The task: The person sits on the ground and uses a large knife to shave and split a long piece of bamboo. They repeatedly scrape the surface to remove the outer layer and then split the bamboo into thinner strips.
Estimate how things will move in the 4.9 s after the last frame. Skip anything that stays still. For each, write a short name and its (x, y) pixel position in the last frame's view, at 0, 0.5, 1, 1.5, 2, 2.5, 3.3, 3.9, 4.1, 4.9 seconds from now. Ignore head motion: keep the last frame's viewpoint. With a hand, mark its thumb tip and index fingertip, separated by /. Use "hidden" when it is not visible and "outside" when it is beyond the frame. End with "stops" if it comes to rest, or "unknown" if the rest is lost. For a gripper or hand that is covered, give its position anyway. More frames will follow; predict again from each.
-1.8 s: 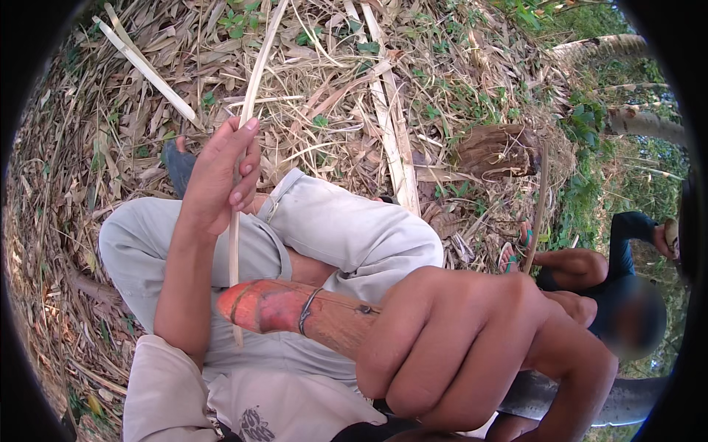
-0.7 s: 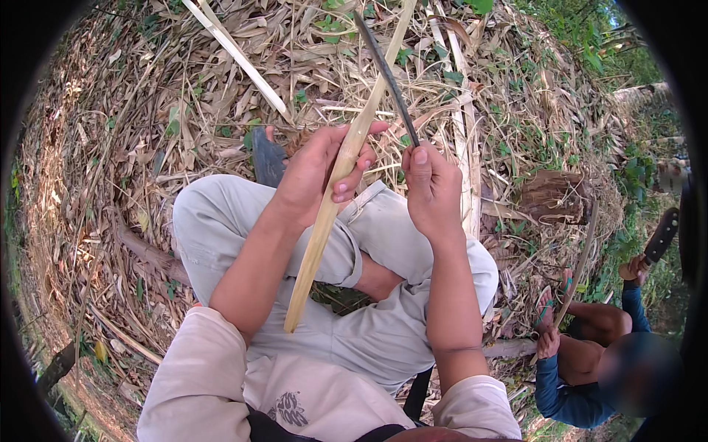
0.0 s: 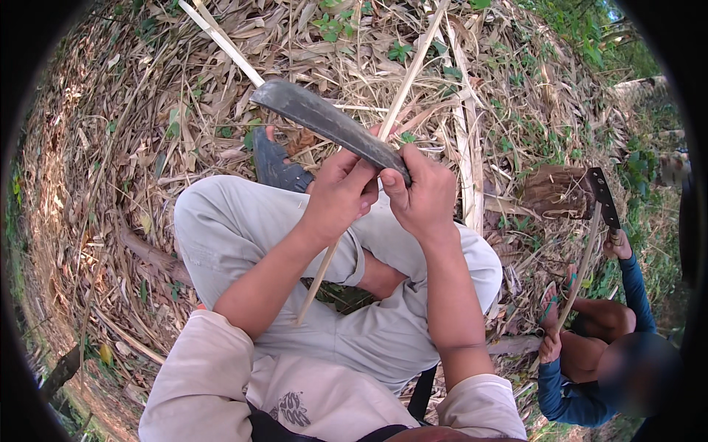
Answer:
long pale bamboo strip: (384, 133) (388, 142) (372, 133) (385, 154) (389, 175) (383, 179) (413, 193) (360, 140) (364, 143) (383, 146)
large knife with wooden handle: (365, 145) (369, 165) (362, 151) (394, 143) (405, 158) (402, 162) (471, 152) (501, 114) (496, 133) (371, 165)
left hand: (373, 152)/(388, 131) (380, 177)/(388, 171) (364, 162)/(372, 158) (381, 169)/(380, 155) (385, 176)/(395, 176) (386, 181)/(394, 184) (405, 194)/(420, 208) (359, 151)/(367, 149) (372, 152)/(367, 146) (370, 160)/(383, 165)
right hand: (377, 172)/(407, 173) (370, 188)/(410, 175) (370, 167)/(408, 172) (392, 162)/(432, 153) (400, 175)/(437, 159) (402, 180)/(438, 162) (479, 173)/(488, 191) (520, 124)/(472, 142) (511, 147)/(461, 161) (379, 186)/(406, 183)

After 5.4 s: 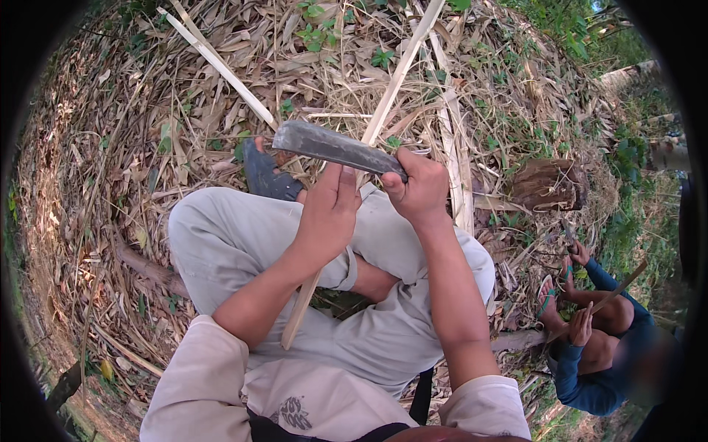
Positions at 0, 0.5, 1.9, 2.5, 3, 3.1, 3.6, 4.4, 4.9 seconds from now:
long pale bamboo strip: (368, 139) (371, 164) (373, 176) (359, 172) (363, 163) (367, 169) (362, 166) (358, 169) (350, 183)
large knife with wooden handle: (367, 159) (395, 144) (433, 94) (375, 154) (382, 140) (403, 121) (394, 110) (371, 152) (359, 167)
left hand: (350, 169)/(358, 181) (356, 173)/(363, 188) (355, 185)/(367, 198) (346, 181)/(356, 190) (345, 182)/(353, 196) (348, 187)/(356, 198) (346, 181)/(354, 195) (345, 180)/(354, 191) (339, 178)/(353, 195)
right hand: (372, 179)/(405, 177) (382, 170)/(420, 162) (429, 116)/(451, 139) (378, 159)/(412, 156) (380, 154)/(407, 156) (396, 136)/(416, 145) (394, 135)/(418, 147) (375, 161)/(408, 162) (367, 170)/(399, 170)

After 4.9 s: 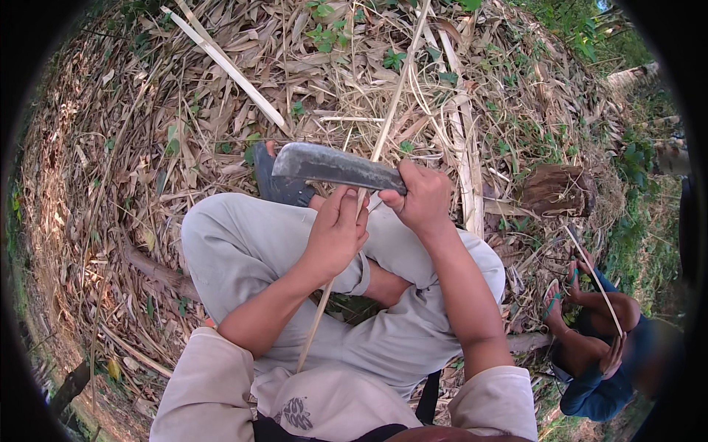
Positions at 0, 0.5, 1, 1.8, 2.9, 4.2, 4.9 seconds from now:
long pale bamboo strip: (363, 192) (364, 174) (363, 177) (371, 180) (377, 177) (376, 174) (252, 118)
large knife with wooden handle: (371, 176) (379, 147) (371, 161) (379, 154) (408, 124) (428, 113) (334, 202)
left hand: (352, 188)/(366, 205) (355, 183)/(369, 205) (363, 190)/(364, 214) (368, 195)/(362, 209) (379, 209)/(365, 205) (383, 203)/(366, 194) (259, 111)/(262, 111)
right hand: (380, 179)/(410, 177) (379, 167)/(413, 170) (378, 174)/(414, 168) (381, 169)/(416, 164) (401, 150)/(426, 157) (430, 135)/(430, 154) (344, 224)/(365, 218)

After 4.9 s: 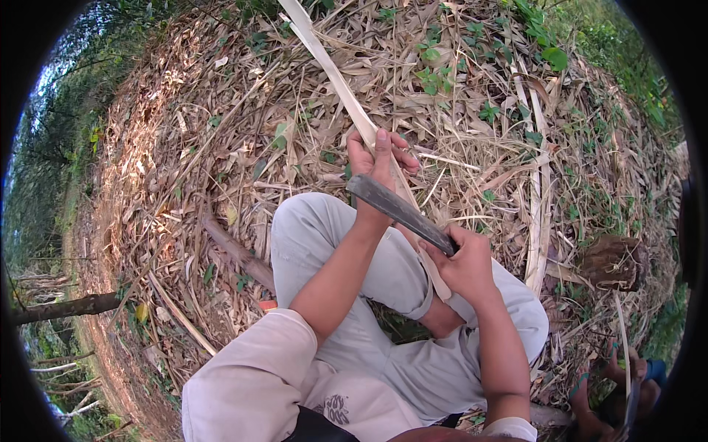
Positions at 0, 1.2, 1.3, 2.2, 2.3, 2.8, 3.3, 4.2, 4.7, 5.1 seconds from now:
long pale bamboo strip: (371, 135) (367, 49) (365, 64) (410, 153) (402, 158) (451, 185) (458, 195) (441, 219) (451, 201) (445, 200)
large knife with wooden handle: (420, 225) (514, 169) (528, 167) (568, 174) (556, 168) (445, 200) (442, 212) (451, 208) (438, 219) (443, 210)
left hand: (379, 130)/(379, 131) (401, 74)/(415, 71) (394, 76)/(406, 79) (329, 173)/(299, 184) (363, 188)/(337, 211) (425, 201)/(436, 223) (439, 217)/(445, 233) (427, 229)/(423, 266) (431, 234)/(431, 252) (422, 237)/(415, 262)
right hand: (424, 247)/(443, 246) (473, 190)/(497, 205) (482, 189)/(505, 203) (557, 185)/(565, 185) (554, 182)/(561, 181) (460, 220)/(471, 225) (449, 235)/(464, 229) (450, 238)/(478, 225) (439, 241)/(466, 228) (445, 228)/(470, 222)

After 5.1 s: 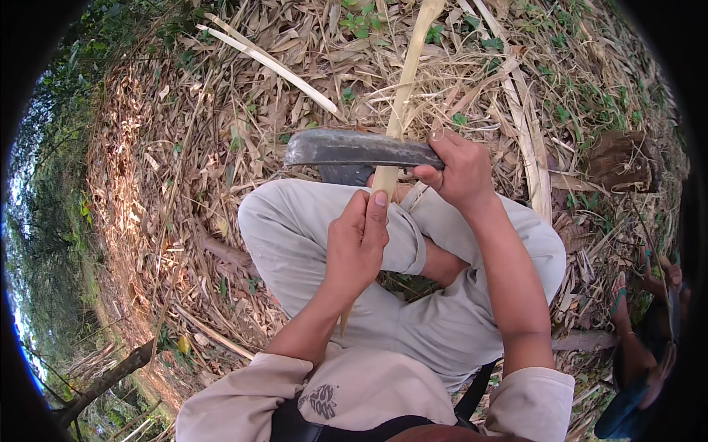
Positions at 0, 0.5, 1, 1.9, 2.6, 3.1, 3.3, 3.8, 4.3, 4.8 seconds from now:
large knife with wooden handle: (398, 154) (396, 157) (414, 116) (397, 159) (394, 129) (387, 176) (391, 175) (388, 177) (383, 177) (388, 171)
left hand: (377, 192)/(382, 220) (387, 197)/(392, 216) (375, 189)/(388, 225) (370, 186)/(381, 224) (377, 181)/(394, 184) (390, 190)/(398, 202) (391, 190)/(398, 211) (378, 182)/(397, 213) (375, 188)/(388, 217) (370, 181)/(387, 218)
right hand: (403, 174)/(438, 156) (401, 185)/(430, 161) (421, 146)/(441, 146) (402, 168)/(444, 147) (414, 150)/(432, 162) (390, 201)/(428, 162) (396, 200)/(432, 155) (394, 198)/(426, 168) (390, 202)/(422, 173) (394, 197)/(428, 170)

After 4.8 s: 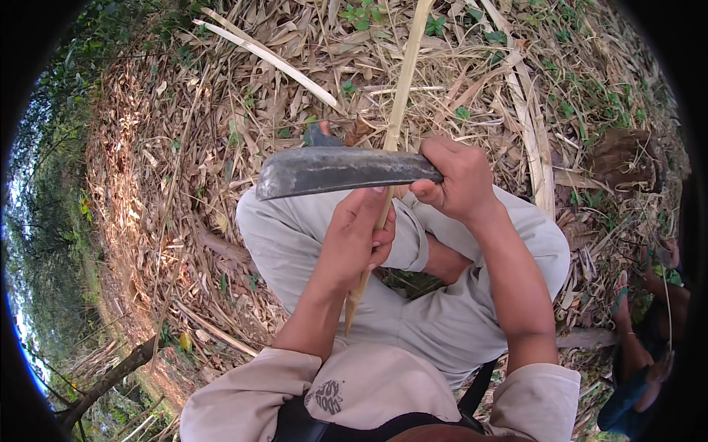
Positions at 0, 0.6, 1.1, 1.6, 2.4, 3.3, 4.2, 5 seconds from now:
long pale bamboo strip: (391, 144) (394, 156) (379, 149) (379, 143) (387, 152) (375, 151) (398, 166) (368, 170)
large knife with wooden handle: (389, 168) (386, 184) (374, 172) (381, 161) (376, 176) (378, 171) (381, 193) (387, 156)
left hand: (370, 178)/(389, 217) (372, 176)/(390, 210) (356, 166)/(377, 210) (358, 171)/(377, 212) (378, 173)/(400, 193) (365, 173)/(389, 199) (393, 209)/(398, 193) (374, 183)/(379, 205)
right hand: (396, 195)/(431, 167) (405, 209)/(430, 174) (381, 199)/(417, 174) (386, 188)/(421, 170) (384, 200)/(420, 175) (385, 193)/(420, 170) (384, 215)/(423, 176) (393, 179)/(426, 175)

